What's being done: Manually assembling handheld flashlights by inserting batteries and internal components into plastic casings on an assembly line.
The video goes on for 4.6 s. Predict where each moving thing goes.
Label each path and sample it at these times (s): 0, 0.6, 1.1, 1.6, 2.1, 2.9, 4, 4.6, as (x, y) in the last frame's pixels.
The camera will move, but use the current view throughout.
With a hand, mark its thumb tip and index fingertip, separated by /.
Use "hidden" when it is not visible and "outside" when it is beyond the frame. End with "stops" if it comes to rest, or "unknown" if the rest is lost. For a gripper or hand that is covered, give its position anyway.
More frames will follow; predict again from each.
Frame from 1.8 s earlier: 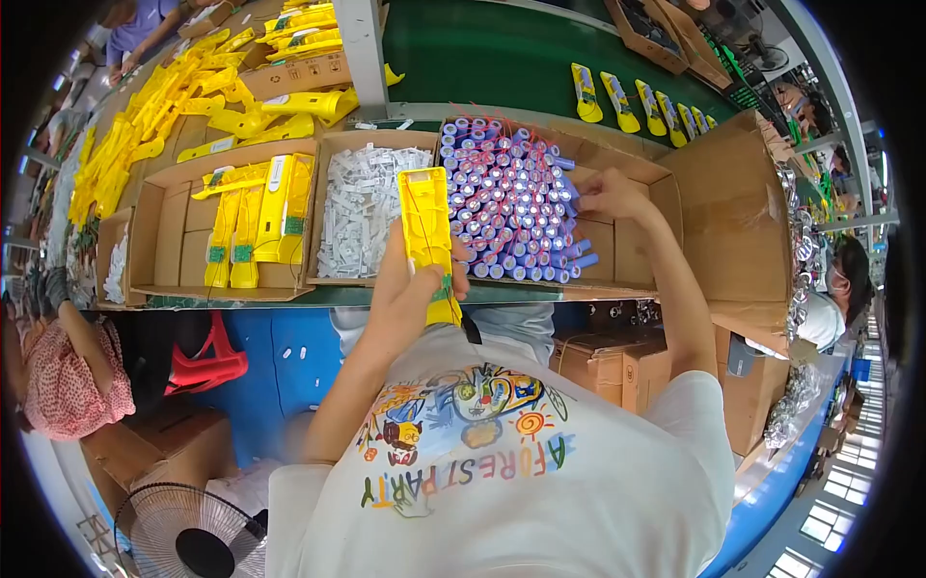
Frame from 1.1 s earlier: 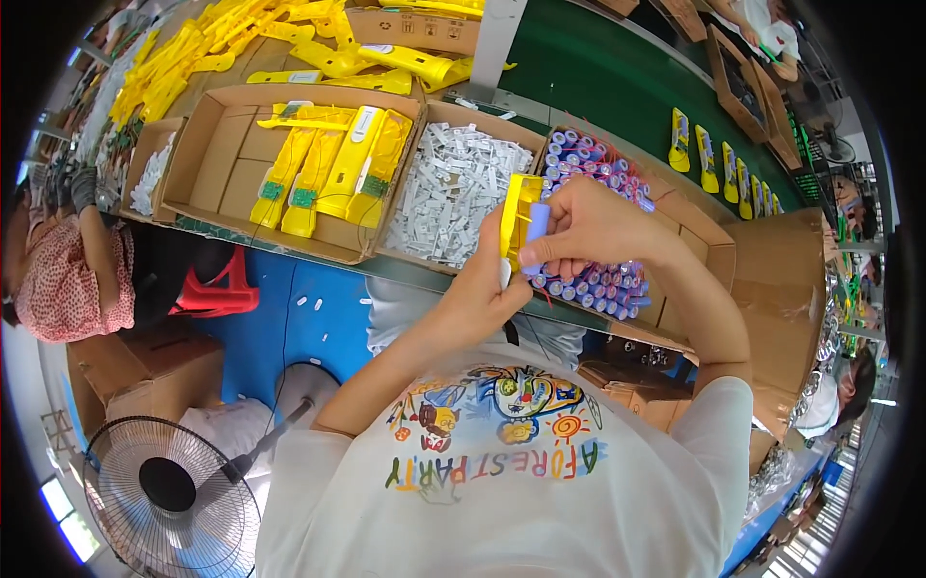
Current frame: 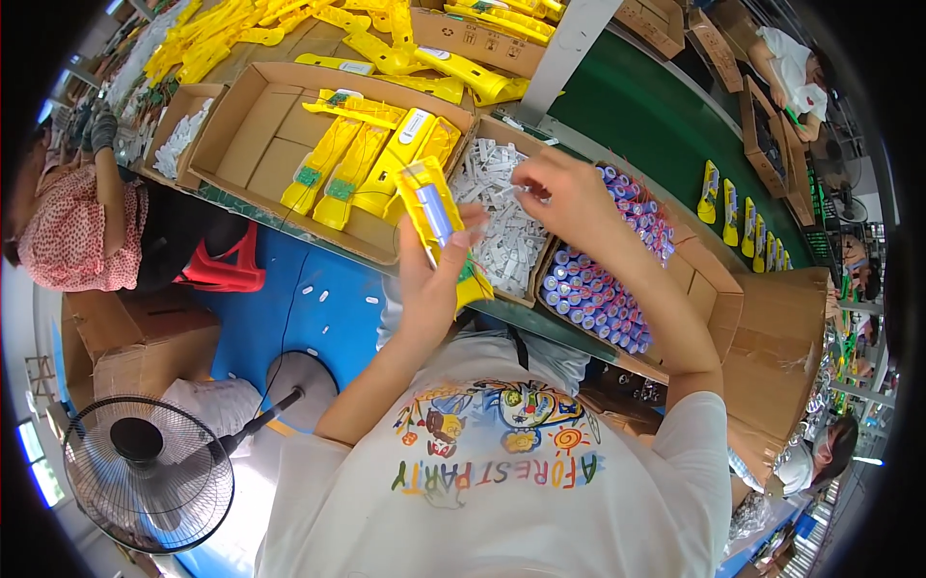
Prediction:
yellow flashlight casing: (441, 231) (466, 241) (510, 260) (709, 192) stops
yellow flashlight casing: (320, 163) (320, 163) (320, 163) (276, 126) (502, 207) (539, 262) (447, 235) (492, 251)
purple cylindrical battery: (435, 212) (459, 220) (517, 234) hidden hidden hidden hidden hidden
purple cylindrical battery: hidden hidden hidden hidden hidden (646, 244) (441, 210) (498, 221)
small white plastic strip: (517, 189) (500, 219) (512, 186) hidden hidden hidden hidden hidden
left hand: (463, 230)/(444, 197) (483, 233)/(467, 193) (516, 250)/(518, 223) (293, 176)/(277, 141) (523, 231)/(517, 190) (550, 290)/(567, 253) (457, 245)/(456, 206) (498, 245)/(506, 232)
right hand: (522, 195)/(522, 182) (510, 234)/(521, 239) (528, 190)/(533, 182) (691, 137)/(693, 126) (539, 216)/(535, 218) (671, 262)/(677, 253) (505, 167)/(496, 159) (510, 173)/(511, 161)

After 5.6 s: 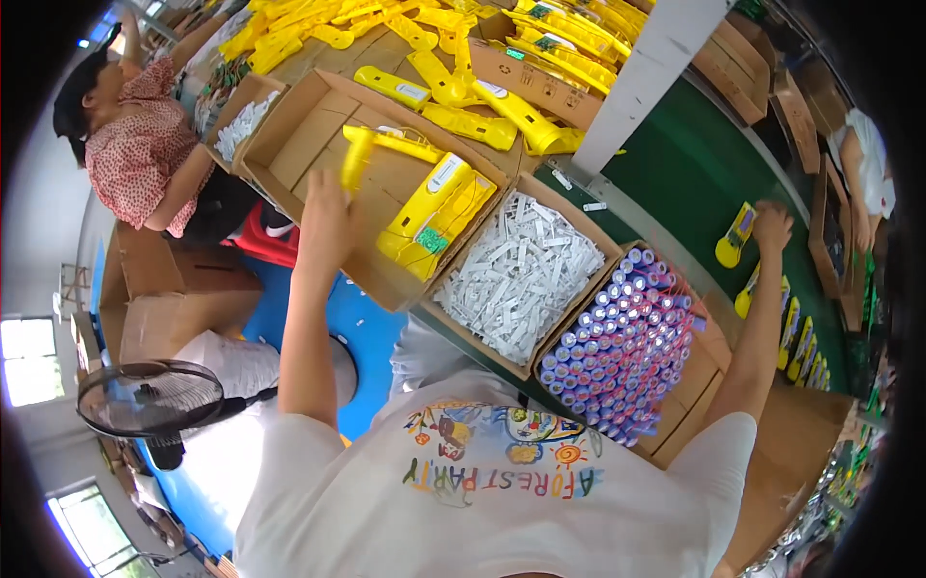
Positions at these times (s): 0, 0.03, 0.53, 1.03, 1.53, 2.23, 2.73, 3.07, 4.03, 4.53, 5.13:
yellow flashlight casing: (354, 162) (338, 167) (501, 273) (521, 304) (572, 350) (435, 279) (494, 303) (500, 301) (738, 257) stops
yellow flashlight casing: (421, 205) (421, 205) (421, 205) (421, 205) (421, 205) (421, 205) (421, 205) (421, 205) (365, 162) (480, 274) (532, 304)
purple cylindrical battery: hidden hidden hidden hidden (641, 327) (431, 254) (495, 289) (501, 288) hidden hidden hidden
small white plastic strip: hidden hidden hidden hidden hidden hidden (541, 234) (514, 245) hidden hidden hidden
left hand: (365, 203)/(358, 171) (369, 204)/(362, 173) (505, 310)/(516, 247) (524, 332)/(540, 289) (570, 380)/(597, 339) (438, 296)/(447, 250) (485, 316)/(504, 288) (500, 316)/(507, 294) (377, 190)/(364, 179) (482, 294)/(505, 239) (530, 330)/(544, 301)
right hand: (757, 210)/(759, 201) (753, 203)/(756, 191) (531, 309)/(532, 305) (685, 328)/(689, 314) (639, 376)/(648, 362) (536, 248)/(528, 240) (541, 242)/(534, 218) (525, 262)/(533, 240) (728, 176)/(730, 166) (525, 317)/(514, 308) (671, 330)/(671, 316)

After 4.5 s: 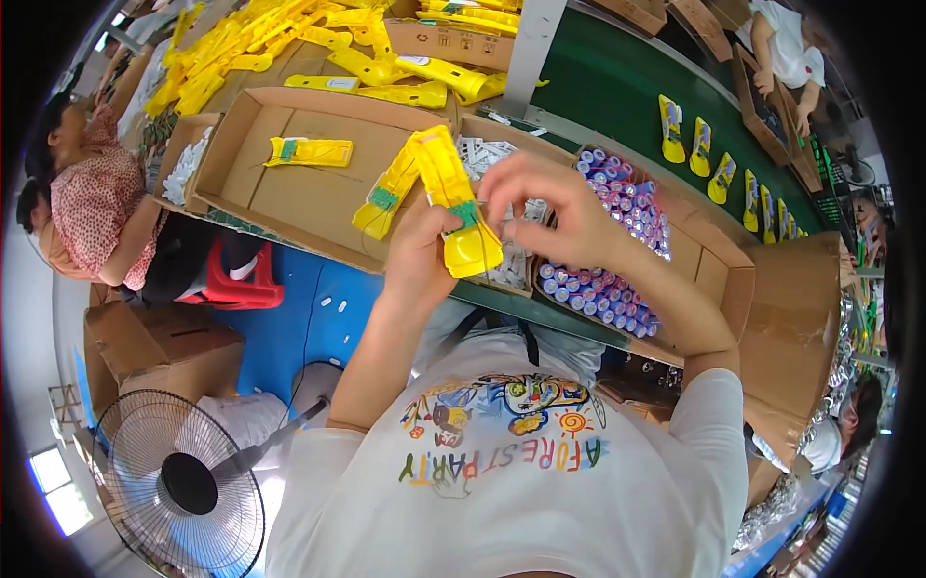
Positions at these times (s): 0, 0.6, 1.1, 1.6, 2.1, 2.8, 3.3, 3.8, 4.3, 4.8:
yellow flashlight casing: (454, 202) (507, 218) (539, 254) (542, 229) (425, 237) (473, 244) (661, 97) (676, 131) stops
yellow flashlight casing: (389, 189) (389, 189) (389, 189) (389, 189) (389, 189) (389, 189) (402, 175) (463, 192) (527, 211) (567, 227)
purple cylindrical battery: hidden (638, 188) (681, 211) (553, 240) (417, 212) (478, 224) (673, 79) hidden hidden hidden
left hand: (462, 224)/(466, 173) (517, 246)/(520, 216) (545, 279)/(551, 245) (542, 278)/(543, 218) (437, 251)/(430, 212) (483, 247)/(482, 227) (389, 182)/(373, 148) (464, 196)/(470, 172) (513, 215)/(518, 192) (549, 252)/(563, 221)
right hand: (509, 229)/(496, 221) (644, 219)/(640, 206) (674, 227)/(675, 216) (546, 249)/(561, 248) (481, 186)/(475, 177) (486, 192)/(486, 170) (672, 69)/(665, 60) (515, 226)/(495, 206) (527, 230)/(535, 223) (661, 229)/(654, 207)

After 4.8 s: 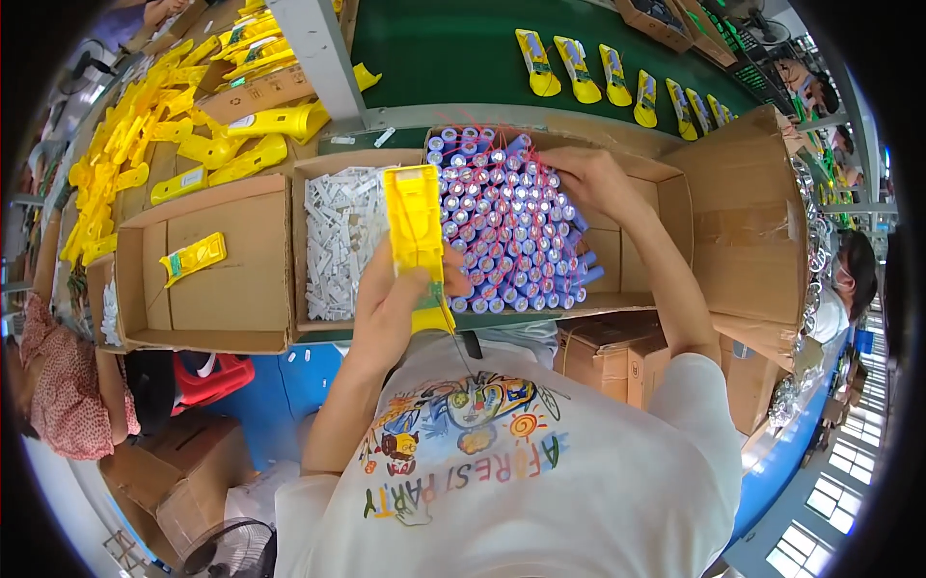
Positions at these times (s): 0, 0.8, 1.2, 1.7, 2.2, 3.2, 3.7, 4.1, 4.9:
yellow flashlight casing: (418, 249) (409, 275) (273, 314) (323, 299) (362, 281) (518, 68) stops
yellow flashlight casing: (194, 257) (194, 257) (194, 257) (194, 257) (194, 257) (293, 273) (301, 286) (295, 289) (343, 278)
purple cylindrical battery: hidden (394, 234) (253, 295) (296, 285) (340, 272) hidden hidden hidden hidden
purple cylindrical battery: hidden (340, 217) (340, 217) (340, 217) (340, 217) (340, 217) (340, 217) (340, 217) (349, 269)
small white plastic strip: hidden hidden hidden (330, 206) (314, 230) hidden hidden hidden hidden
left hand: (422, 271)/(428, 230) (402, 288)/(397, 239) (269, 326)/(268, 283) (306, 297)/(314, 280) (356, 293)/(351, 258) (323, 282)/(305, 242) (314, 313)/(308, 269) (313, 297)/(298, 269) (368, 303)/(329, 252)
right hand: (559, 176)/(542, 156) (423, 287)/(377, 264) (346, 207)/(343, 198) (343, 203)/(341, 195) (328, 214)/(318, 194) (348, 280)/(319, 270) (322, 273)/(332, 259) (350, 291)/(341, 285) (349, 304)/(376, 282)

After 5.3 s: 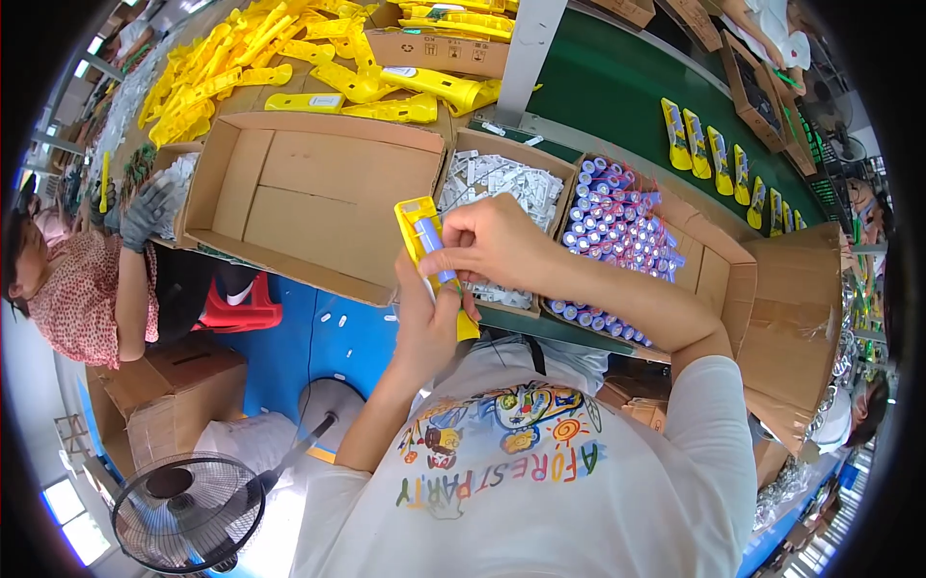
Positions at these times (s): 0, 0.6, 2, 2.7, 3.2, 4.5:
yellow flashlight casing: (435, 267) (450, 279) (594, 246) (523, 228) (518, 247) (684, 128)
purple cylindrical battery: (434, 250) (448, 266) (602, 218) (543, 188) (535, 234) hidden
small white plastic strip: hidden hidden hidden (550, 138) (548, 178) hidden
left hand: (449, 289)/(435, 244) (460, 289)/(451, 259) (540, 263)/(539, 208) (563, 212)/(558, 189) (550, 267)/(546, 228) (295, 113)/(304, 90)
right hand: (426, 272)/(456, 265) (464, 266)/(489, 255) (607, 156)/(593, 151) (572, 154)/(550, 132) (564, 188)/(553, 167) (679, 95)/(674, 85)

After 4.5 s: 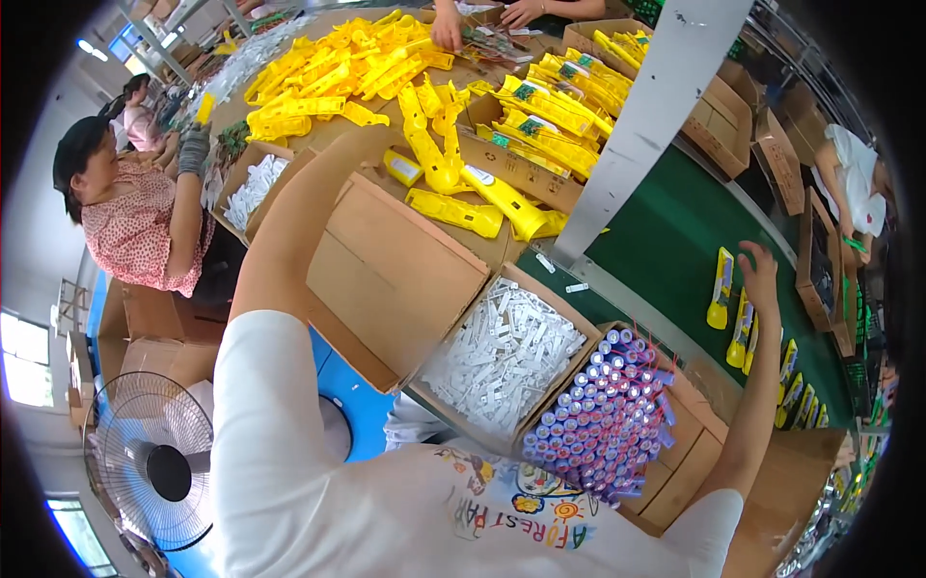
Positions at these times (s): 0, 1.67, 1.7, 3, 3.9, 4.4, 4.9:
yellow flashlight casing: (394, 162) (539, 407) (543, 412) (456, 383) (483, 396) (567, 393) (718, 293)
purple cylindrical battery: hidden (663, 397) (664, 396) (452, 370) (486, 388) (582, 378) hidden
left hand: (380, 164)/(396, 144) (532, 440)/(552, 408) (531, 444)/(553, 412) (457, 411)/(458, 362) (491, 405)/(495, 385) (528, 407)/(548, 369) (484, 212)/(500, 183)
right hand: (742, 260)/(742, 247) (683, 405)/(688, 402) (677, 407)/(681, 402) (515, 322)/(514, 316) (501, 356)/(527, 374) (624, 323)/(622, 309) (738, 243)/(736, 233)

